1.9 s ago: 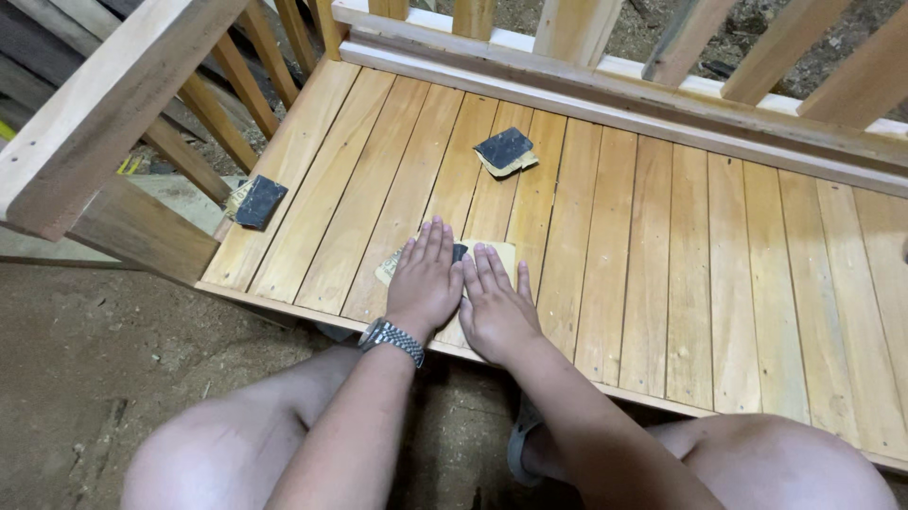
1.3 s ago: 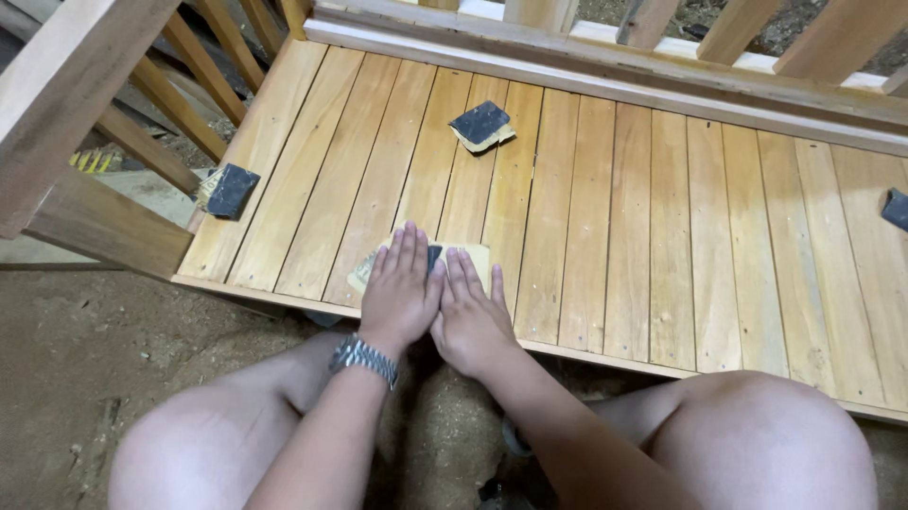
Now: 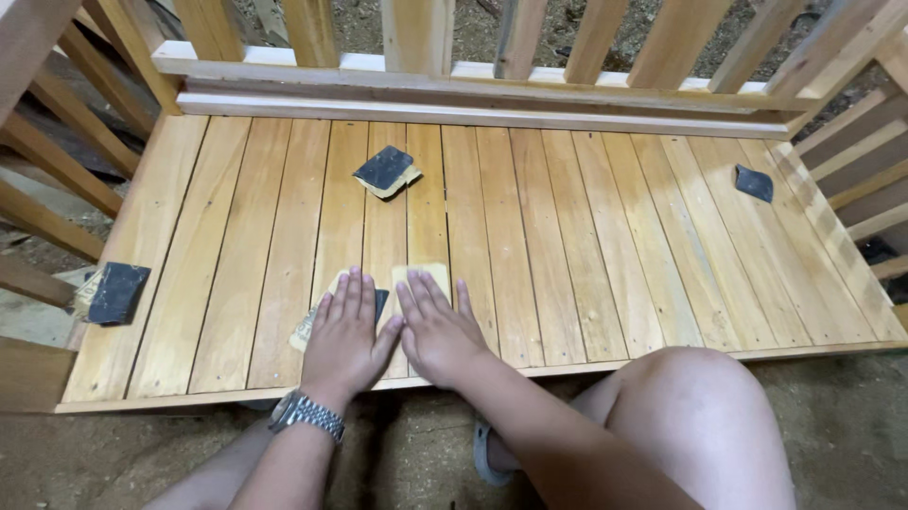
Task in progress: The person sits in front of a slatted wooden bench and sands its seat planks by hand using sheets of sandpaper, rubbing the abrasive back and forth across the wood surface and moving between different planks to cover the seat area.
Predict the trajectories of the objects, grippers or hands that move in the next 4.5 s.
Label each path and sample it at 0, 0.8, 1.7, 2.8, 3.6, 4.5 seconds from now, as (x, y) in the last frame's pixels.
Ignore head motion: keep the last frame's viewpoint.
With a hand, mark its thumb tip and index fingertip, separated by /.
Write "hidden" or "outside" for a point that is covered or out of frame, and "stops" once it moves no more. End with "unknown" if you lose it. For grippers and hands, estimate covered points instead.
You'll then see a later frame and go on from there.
folded black sandpaper sheet: (340, 315) (374, 333) (381, 293) (382, 318) (382, 292) (395, 319)
folded yellow-backed sandpaper sheet: (421, 292) (449, 308) (449, 274) (478, 276) (481, 263) (492, 278)
left hand: (399, 317)/(363, 276) (438, 345)/(403, 296) (442, 294)/(410, 258) (441, 324)/(403, 280) (441, 291)/(402, 253) (453, 329)/(415, 284)
right hand: (406, 330)/(404, 281) (431, 346)/(433, 298) (430, 310)/(436, 270) (455, 303)/(468, 261) (458, 292)/(469, 252) (465, 310)/(482, 269)

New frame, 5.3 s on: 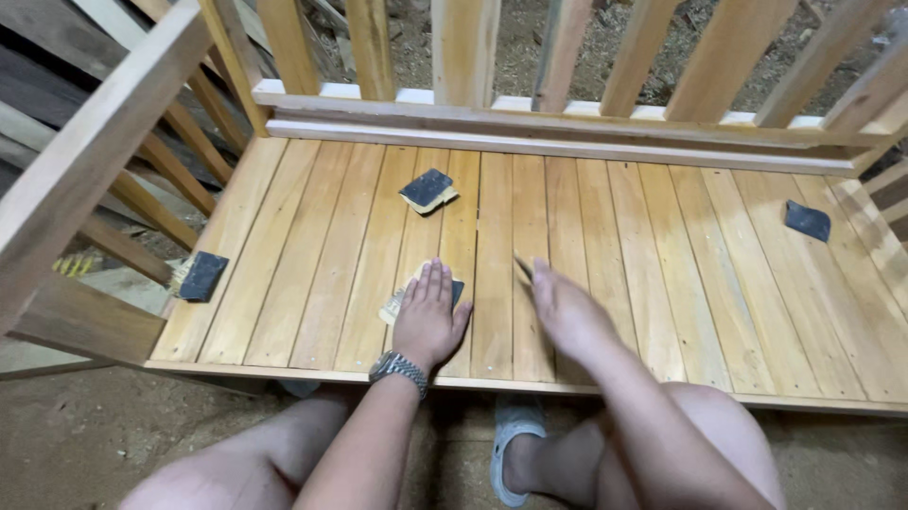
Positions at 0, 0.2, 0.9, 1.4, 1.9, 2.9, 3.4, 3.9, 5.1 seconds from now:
folded black sandpaper sheet: (423, 297) (439, 320) (445, 301) (450, 293) (458, 284) (450, 296) (450, 296) (458, 289) (389, 272)
folded yellow-backed sandpaper sheet: (525, 271) (542, 246) (510, 248) (512, 251) (513, 256) (508, 264) (508, 264) (508, 268) (472, 282)
black sandpaper with torn yellow edge: (428, 191) (428, 191) (428, 191) (428, 191) (428, 191) (424, 180) (358, 242) (317, 253) (317, 253)
left hand: (472, 304)/(446, 268) (486, 344)/(459, 296) (483, 323)/(464, 282) (493, 316)/(469, 275) (501, 306)/(475, 264) (444, 229)/(428, 200) (368, 280)/(334, 262) (480, 307)/(458, 267) (424, 284)/(396, 251)
right hand: (539, 276)/(536, 270) (550, 246)/(545, 241) (523, 250)/(519, 243) (526, 253)/(521, 244) (523, 254)/(519, 247) (520, 262)/(519, 254) (520, 265)/(517, 256) (517, 266)/(518, 257) (446, 322)/(450, 278)

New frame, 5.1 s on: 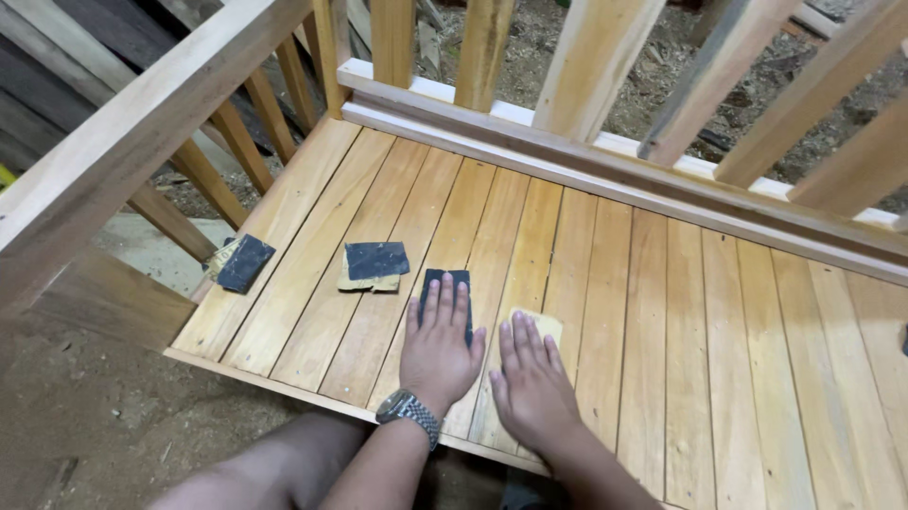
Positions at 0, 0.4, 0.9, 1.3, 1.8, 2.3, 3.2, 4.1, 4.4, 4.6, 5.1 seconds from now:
folded black sandpaper sheet: (445, 305) (449, 296) (456, 279) stops
folded yellow-backed sandpaper sheet: (533, 337) (534, 278) (540, 249) (544, 238) (542, 243) (541, 250) (537, 237) (504, 224) (507, 207) stops
left hand: (482, 328)/(458, 283) (485, 320)/(463, 274) (488, 304)/(470, 262) (487, 304)/(471, 261) (487, 303)/(470, 259) (491, 307)/(472, 262) (488, 305)/(471, 260) stops
right hand: (496, 374)/(509, 326) (495, 297)/(512, 256) (504, 262)/(519, 225) (512, 246)/(522, 211) (507, 254)/(520, 219) (506, 266)/(517, 228) (495, 250)/(506, 212) (480, 238)/(493, 203) (485, 221)/(493, 189) stops

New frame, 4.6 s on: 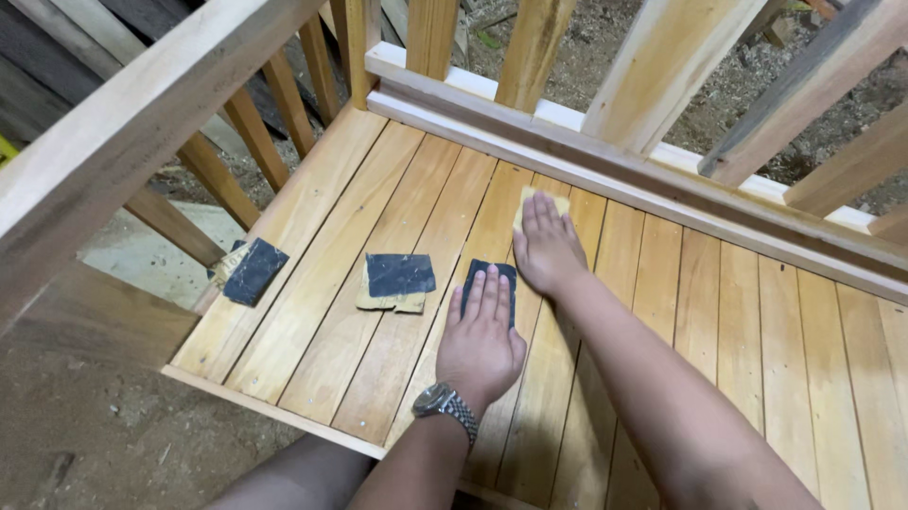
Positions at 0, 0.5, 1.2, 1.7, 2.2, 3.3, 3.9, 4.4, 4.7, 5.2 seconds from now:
folded black sandpaper sheet: (488, 293) (487, 293) (486, 293) (485, 294) (484, 295) (484, 298) (498, 260) (496, 279) (497, 239) (494, 233)
folded yellow-backed sandpaper sheet: (542, 215) (546, 215) (528, 253) (528, 248) (534, 239) (537, 237) (561, 228) stops
left hand: (512, 330)/(497, 277) (513, 331)/(496, 276) (513, 332)/(496, 278) (511, 330)/(494, 275) (510, 332)/(494, 277) (509, 332)/(496, 276) (531, 293)/(517, 241) (511, 307)/(513, 256) (524, 258)/(520, 212) (522, 254)/(514, 210)
right hand: (514, 230)/(529, 194) (518, 227)/(534, 192) (513, 282)/(517, 240) (513, 278)/(518, 235) (514, 260)/(524, 223) (517, 255)/(529, 221) (541, 248)/(554, 212) (539, 251)/(554, 214) stops

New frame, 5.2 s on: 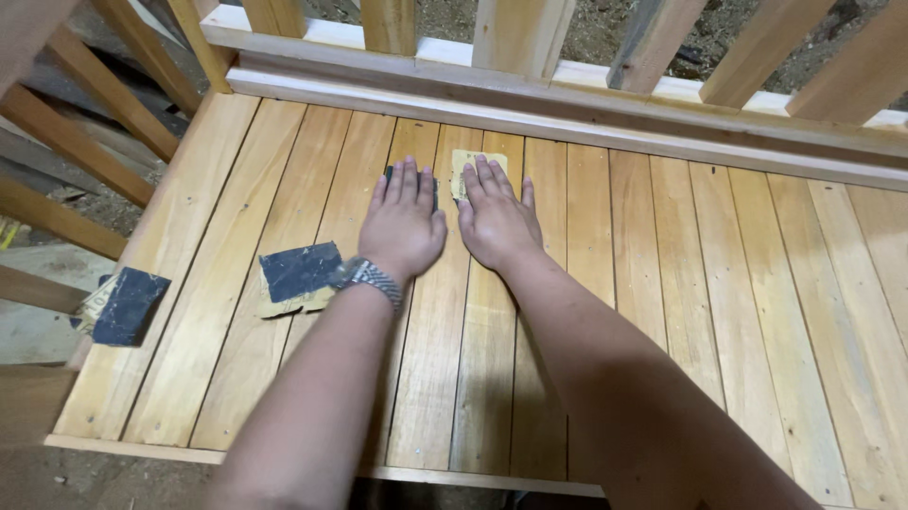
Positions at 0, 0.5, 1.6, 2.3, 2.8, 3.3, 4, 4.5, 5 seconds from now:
folded black sandpaper sheet: (409, 194) (418, 208) (397, 204) (386, 205) (370, 217) (371, 188) (364, 174) (375, 163) (340, 132)
left hand: (443, 210)/(426, 164) (449, 231)/(431, 183) (435, 227)/(402, 176) (415, 226)/(395, 172) (410, 231)/(379, 178) (415, 203)/(378, 155) (415, 188)/(369, 151) (411, 177)/(390, 152) (326, 139)/(314, 136)

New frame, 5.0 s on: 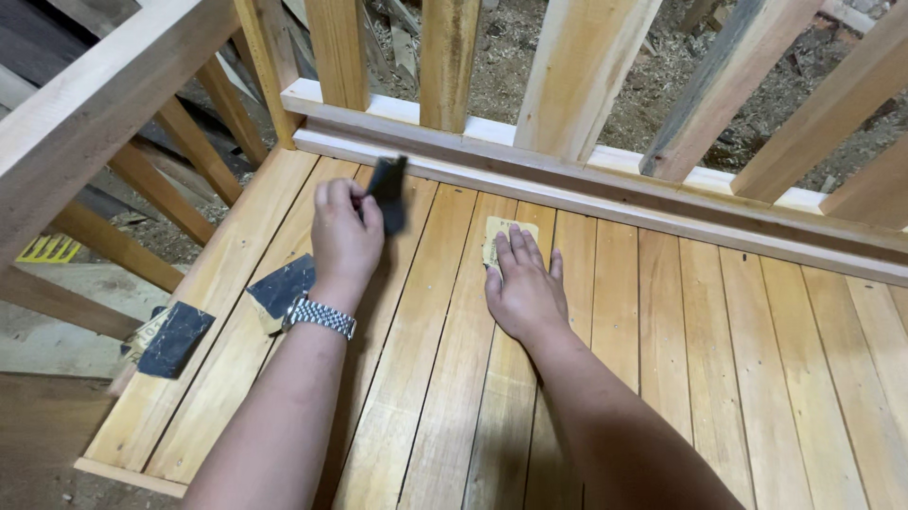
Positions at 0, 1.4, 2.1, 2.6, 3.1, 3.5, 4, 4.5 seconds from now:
folded black sandpaper sheet: (386, 195) (420, 248) (403, 231) (410, 231) (431, 241) (432, 242) (441, 238) (448, 238)
left hand: (372, 201)/(362, 197) (436, 269)/(446, 245) (429, 243)/(425, 229) (460, 245)/(440, 213) (456, 242)/(417, 204) (466, 261)/(440, 218) (467, 255)/(451, 214) (469, 257)/(453, 213)

